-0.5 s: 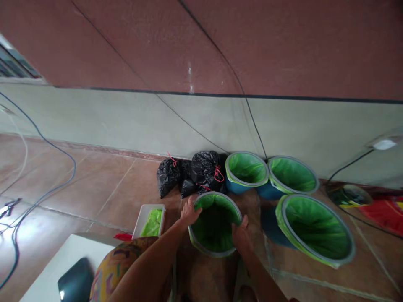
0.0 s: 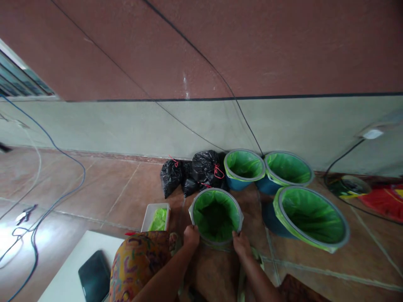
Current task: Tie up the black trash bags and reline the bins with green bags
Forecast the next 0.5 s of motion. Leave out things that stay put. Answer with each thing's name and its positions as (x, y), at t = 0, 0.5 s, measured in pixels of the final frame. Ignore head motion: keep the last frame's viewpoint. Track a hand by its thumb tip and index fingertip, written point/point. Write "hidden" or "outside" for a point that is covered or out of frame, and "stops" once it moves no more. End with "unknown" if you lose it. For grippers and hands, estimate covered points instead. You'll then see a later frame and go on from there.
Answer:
left hand: (196, 227)/(198, 234) (191, 212)/(190, 209)
right hand: (236, 232)/(233, 237) (227, 240)/(225, 247)

